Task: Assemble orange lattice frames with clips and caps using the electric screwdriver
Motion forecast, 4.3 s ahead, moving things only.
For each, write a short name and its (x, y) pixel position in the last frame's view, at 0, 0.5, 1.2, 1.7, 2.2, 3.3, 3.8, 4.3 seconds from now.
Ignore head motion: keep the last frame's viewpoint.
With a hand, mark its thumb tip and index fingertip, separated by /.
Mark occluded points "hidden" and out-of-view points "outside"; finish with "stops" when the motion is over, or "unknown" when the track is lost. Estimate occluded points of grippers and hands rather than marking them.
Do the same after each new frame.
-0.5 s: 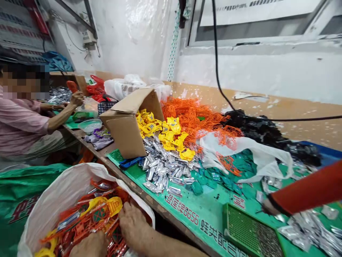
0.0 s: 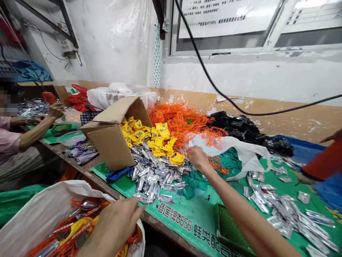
orange lattice frame: hidden (185, 149) (189, 180) (179, 194) (177, 203) (187, 205) stops
teal plastic cap: hidden hidden hidden hidden (197, 178) (201, 210) stops
left hand: (143, 206)/(138, 217) (190, 170)/(187, 165) (195, 172)/(192, 170) (176, 179)/(179, 179) (173, 187)/(174, 185) (191, 199)/(189, 190) (194, 201)/(192, 192) (199, 207)/(193, 193)
right hand: (183, 156)/(184, 151) (186, 150)/(188, 147) (199, 194)/(193, 187) (191, 188)/(192, 183) (194, 182)/(191, 174) (201, 218)/(197, 206) (197, 219)/(195, 202) (198, 218)/(195, 203)

